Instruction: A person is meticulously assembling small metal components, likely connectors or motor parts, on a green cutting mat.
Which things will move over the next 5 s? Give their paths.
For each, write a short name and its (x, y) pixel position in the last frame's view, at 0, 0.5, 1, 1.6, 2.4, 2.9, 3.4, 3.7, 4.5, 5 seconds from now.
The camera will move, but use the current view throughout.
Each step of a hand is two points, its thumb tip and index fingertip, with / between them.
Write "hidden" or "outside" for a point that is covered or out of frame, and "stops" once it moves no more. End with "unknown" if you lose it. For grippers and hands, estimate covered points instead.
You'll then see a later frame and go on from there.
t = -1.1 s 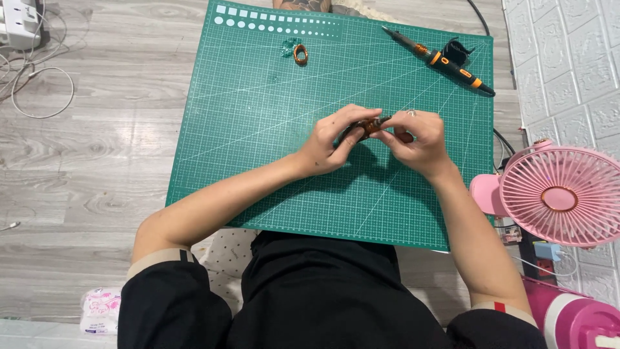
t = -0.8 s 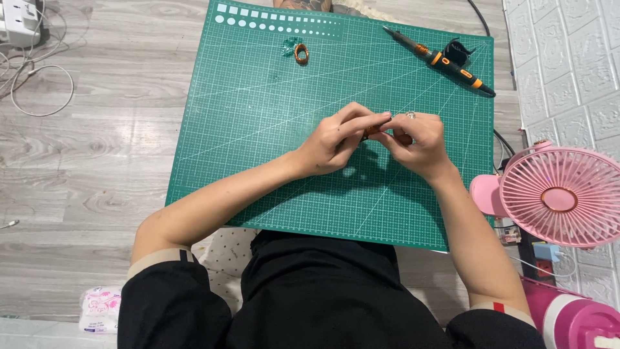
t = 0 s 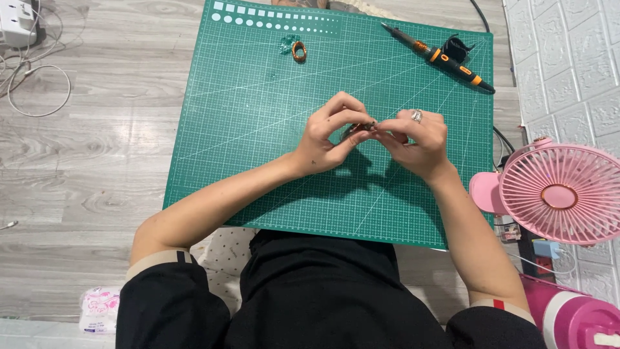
small brown cylindrical component: (401, 139) (397, 134) (395, 132) (393, 130) (395, 129) (396, 128) (401, 123) (399, 125) (397, 130) (397, 131)
left hand: (369, 130)/(375, 123) (371, 127)/(380, 116) (369, 121)/(379, 112) (365, 115)/(377, 106) (371, 121)/(372, 117) (371, 124)/(375, 116) (366, 111)/(375, 103) (364, 114)/(380, 106) (369, 128)/(382, 113) (362, 116)/(383, 102)
right hand: (371, 125)/(373, 127) (372, 124)/(377, 127) (372, 123)/(378, 126) (373, 120)/(377, 123) (374, 119)/(377, 122) (375, 118)/(377, 121) (380, 111)/(382, 112) (376, 115)/(378, 116) (375, 118)/(377, 120) (375, 118)/(376, 122)

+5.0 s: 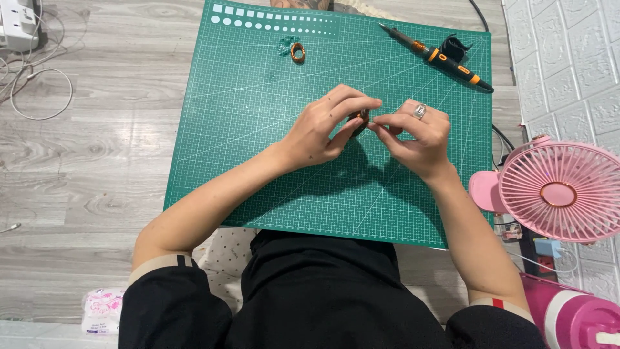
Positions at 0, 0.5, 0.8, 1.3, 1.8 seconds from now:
left hand: (360, 116)/(381, 101) (367, 123)/(377, 108) (361, 112)/(372, 96) (357, 108)/(370, 88) (357, 114)/(385, 102)

